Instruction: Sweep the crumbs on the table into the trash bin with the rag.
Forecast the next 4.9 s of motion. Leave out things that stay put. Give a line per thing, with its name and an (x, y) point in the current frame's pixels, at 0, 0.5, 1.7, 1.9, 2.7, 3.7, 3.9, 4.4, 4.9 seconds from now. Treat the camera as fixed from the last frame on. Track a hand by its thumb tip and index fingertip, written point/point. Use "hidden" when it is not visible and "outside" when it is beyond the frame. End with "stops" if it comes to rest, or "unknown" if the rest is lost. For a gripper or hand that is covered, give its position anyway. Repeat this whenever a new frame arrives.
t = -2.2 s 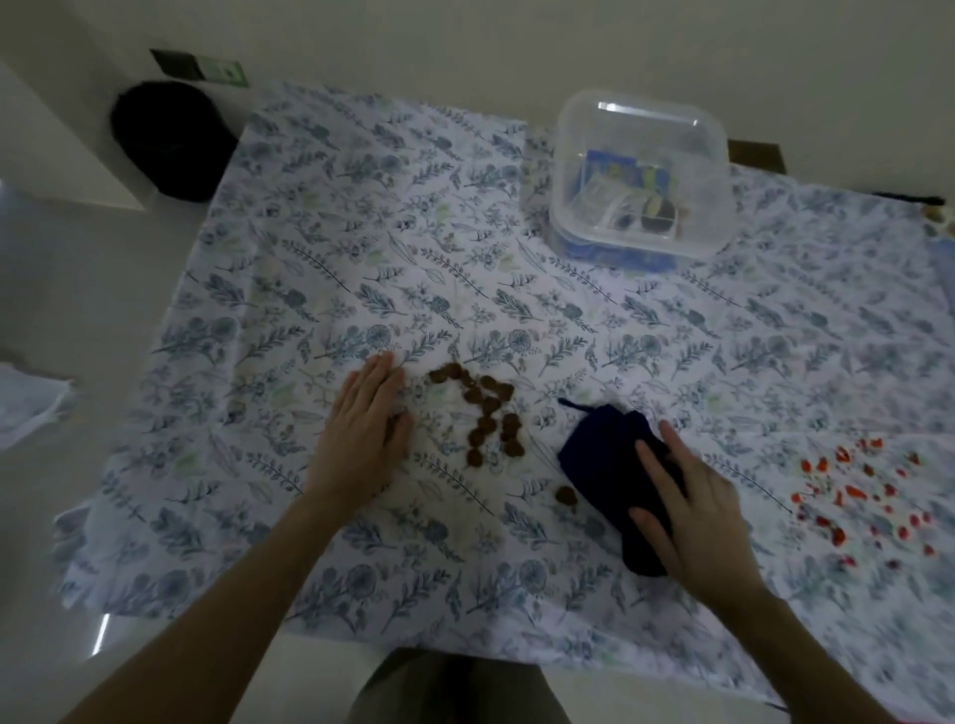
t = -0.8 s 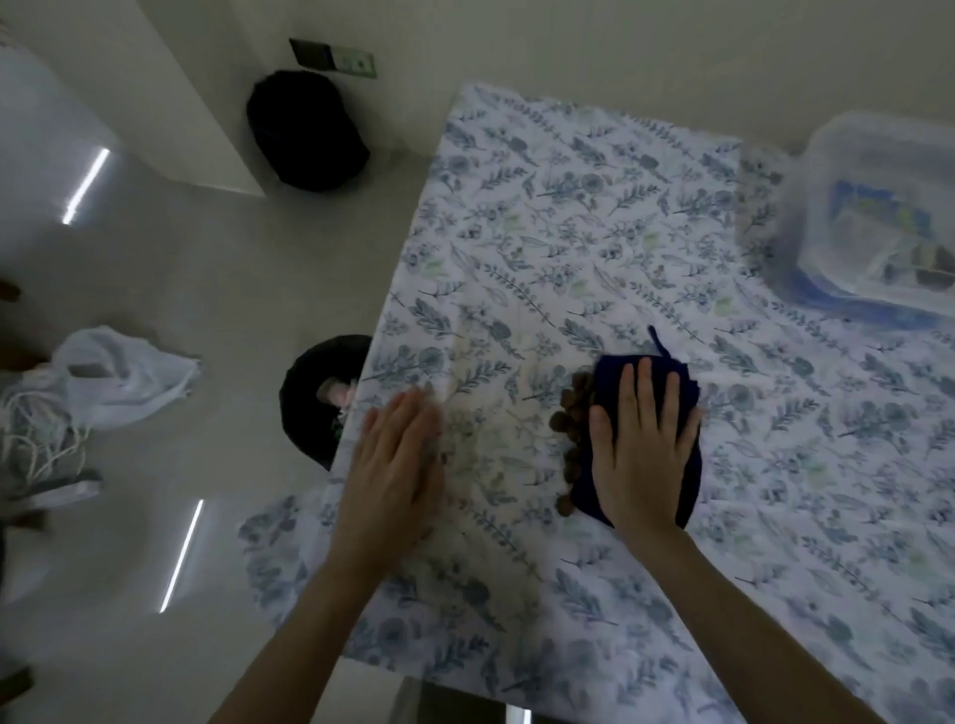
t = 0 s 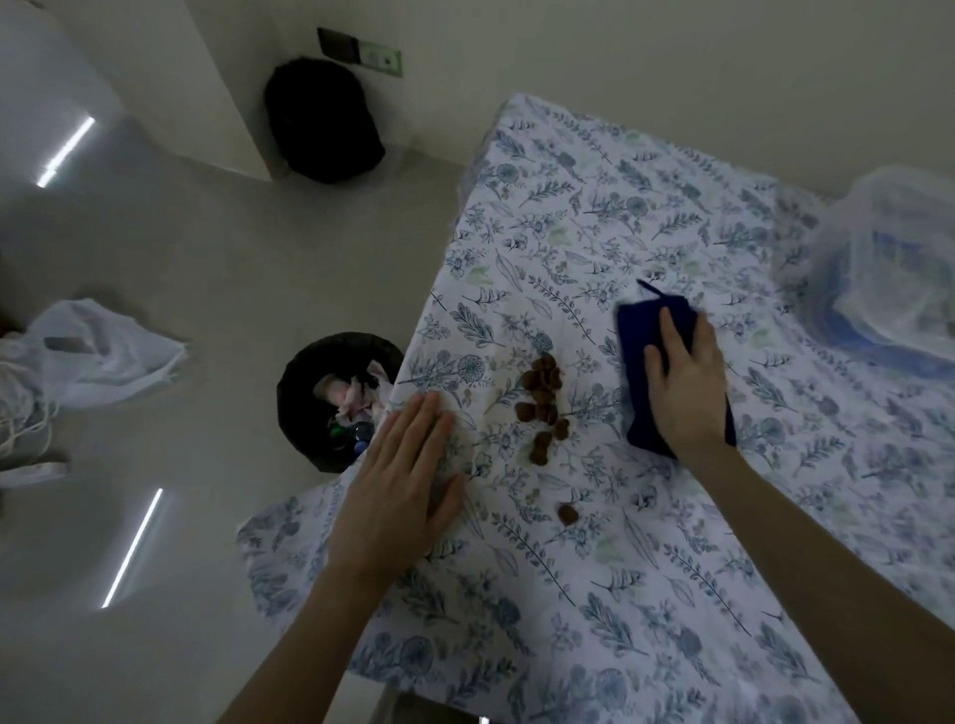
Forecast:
dark blue rag: (671, 376) (555, 389) (560, 458) (545, 430) (517, 412) (502, 428) (436, 392) (604, 458) (708, 561)
pile of brown crumbs: (543, 403) (517, 439) (497, 424) (482, 403) (457, 391) hidden hidden hidden hidden
left hand: (461, 473)/(441, 410) (463, 472)/(443, 408) (431, 490)/(413, 426) (430, 488)/(415, 424) (412, 518)/(396, 459) (409, 510)/(396, 454) (405, 514)/(390, 460) (431, 503)/(427, 455) (608, 533)/(607, 493)
right hand: (652, 346)/(669, 314) (530, 371)/(512, 340) (528, 437)/(583, 403) (522, 411)/(563, 371) (495, 410)/(531, 366) (471, 437)/(505, 381) (389, 410)/(428, 344) (594, 470)/(607, 420) (699, 614)/(720, 540)

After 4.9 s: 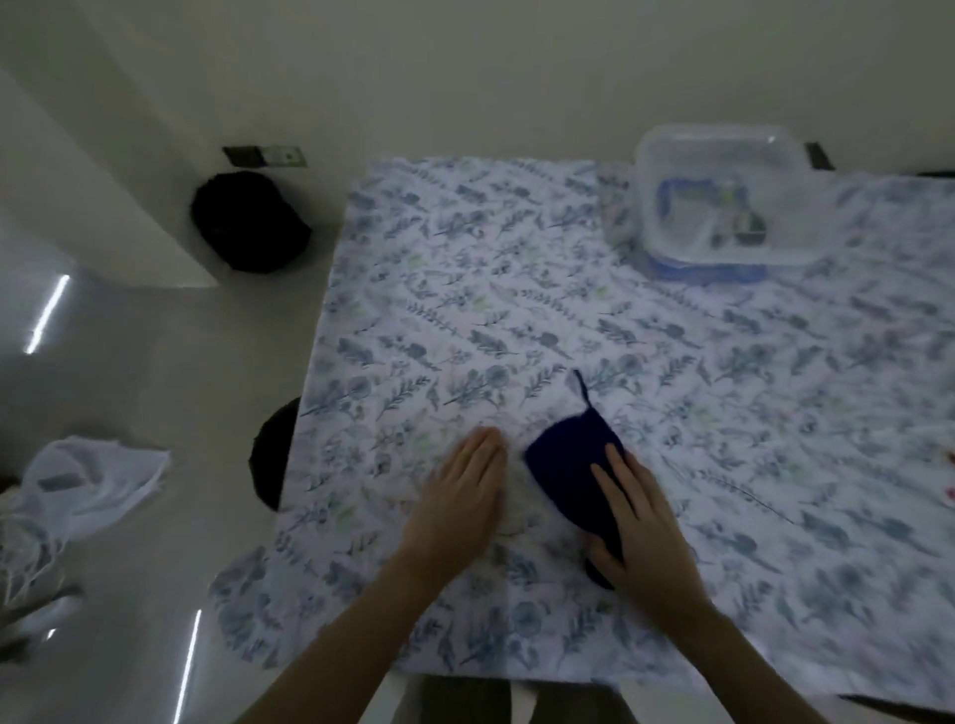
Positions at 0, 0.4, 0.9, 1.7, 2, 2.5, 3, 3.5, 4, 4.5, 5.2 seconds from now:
dark blue rag: (588, 487) (804, 541) outside outside outside outside outside outside outside outside outside
left hand: (494, 487)/(496, 456) (715, 481)/(707, 450) (830, 443)/(808, 404) stops
right hand: (587, 533)/(596, 466) (815, 597)/(824, 537) outside (948, 473)/(951, 438) outside outside outside outside outside outside outside

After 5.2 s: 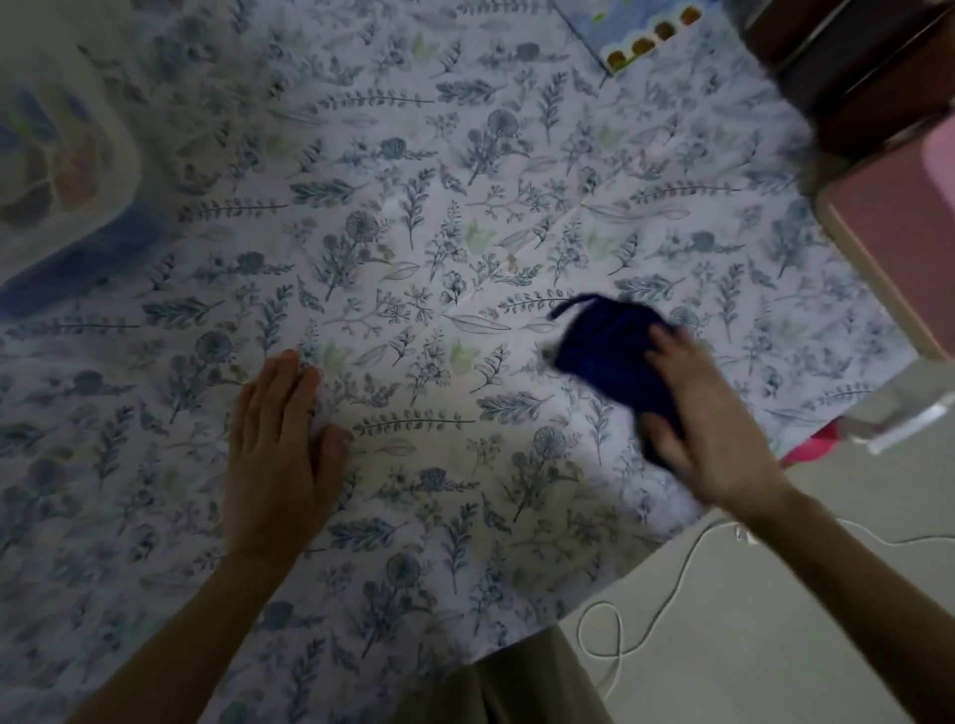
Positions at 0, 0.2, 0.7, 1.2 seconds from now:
dark blue rag: (630, 370) (716, 242) (404, 309) (690, 282)
right hand: (642, 410)/(648, 350) (708, 268)/(740, 229) (400, 356)/(403, 300) (690, 315)/(712, 270)

